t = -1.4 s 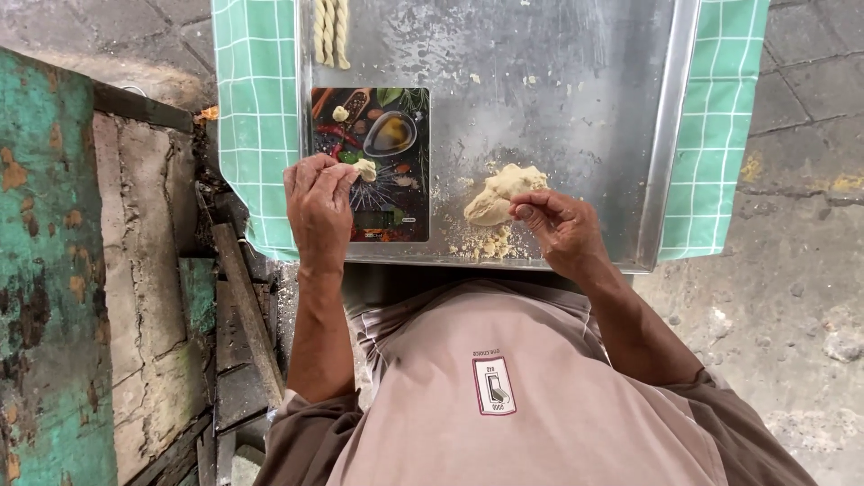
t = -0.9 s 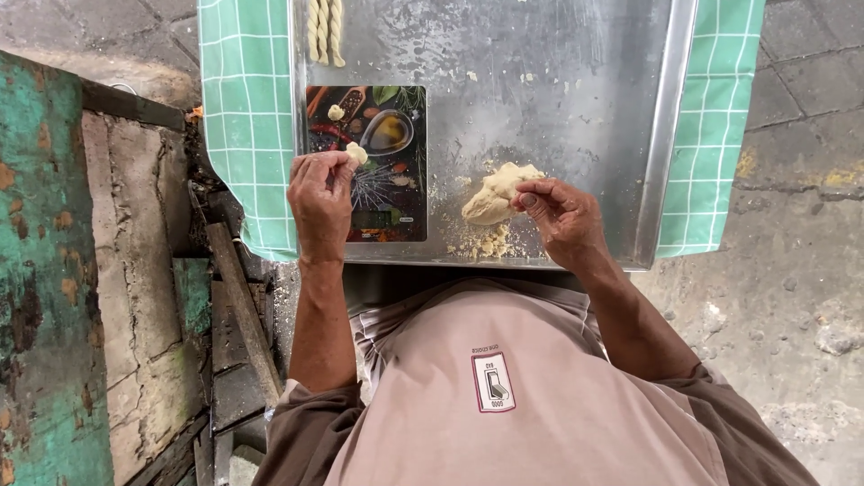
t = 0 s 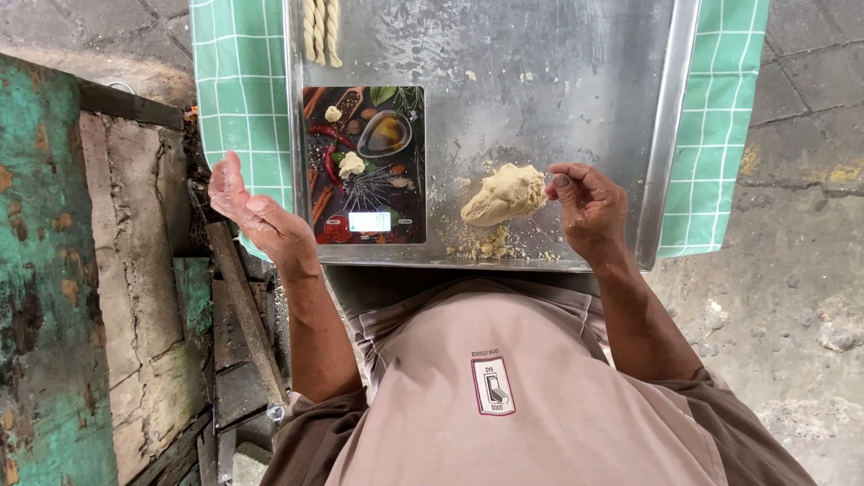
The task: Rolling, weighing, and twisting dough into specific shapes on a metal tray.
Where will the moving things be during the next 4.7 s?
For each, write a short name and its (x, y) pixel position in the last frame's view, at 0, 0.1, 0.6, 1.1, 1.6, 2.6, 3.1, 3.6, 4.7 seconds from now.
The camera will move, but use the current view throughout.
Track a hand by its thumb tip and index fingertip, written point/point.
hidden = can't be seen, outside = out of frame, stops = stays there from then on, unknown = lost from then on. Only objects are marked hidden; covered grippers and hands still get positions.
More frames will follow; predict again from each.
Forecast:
small dough piece: (351, 165) (351, 165) (351, 165) (363, 162) (361, 160) (361, 160) (361, 157) (443, 193) (372, 163)
left hand: (256, 197)/(231, 153) (260, 196)/(236, 154) (317, 167)/(317, 156) (355, 158)/(337, 139) (322, 176)/(311, 145) (349, 161)/(340, 144) (361, 160)/(351, 150) (447, 204)/(440, 202) (297, 170)/(288, 145)
right hand: (556, 173)/(551, 171) (558, 173)/(553, 171) (558, 173)/(552, 170) (559, 172)/(553, 171) (557, 171)/(552, 167) (562, 171)/(555, 169) (551, 173)/(546, 169) (450, 204)/(450, 189) (560, 170)/(554, 162)

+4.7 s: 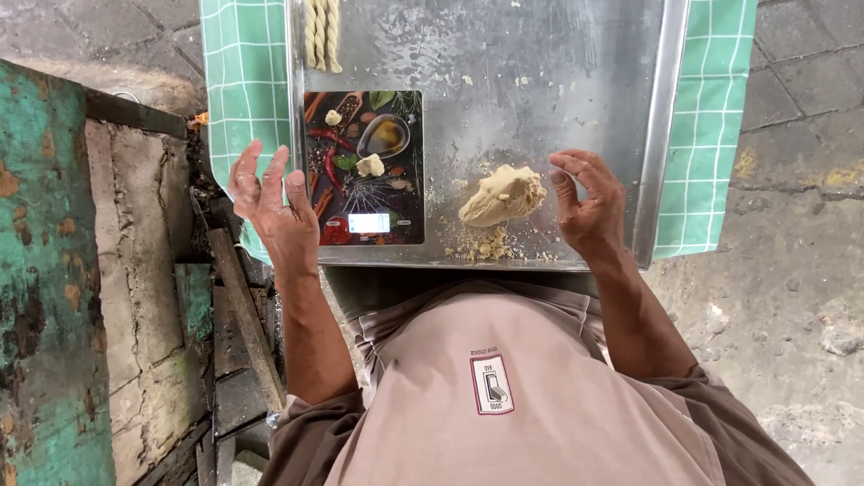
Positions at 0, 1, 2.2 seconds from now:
small dough piece: (370, 166) (370, 166) (515, 213)
left hand: (297, 172)/(289, 148) (361, 171)/(353, 160) (504, 224)/(501, 212)
right hand: (554, 171)/(549, 163) (558, 169)/(551, 166) (509, 214)/(515, 201)

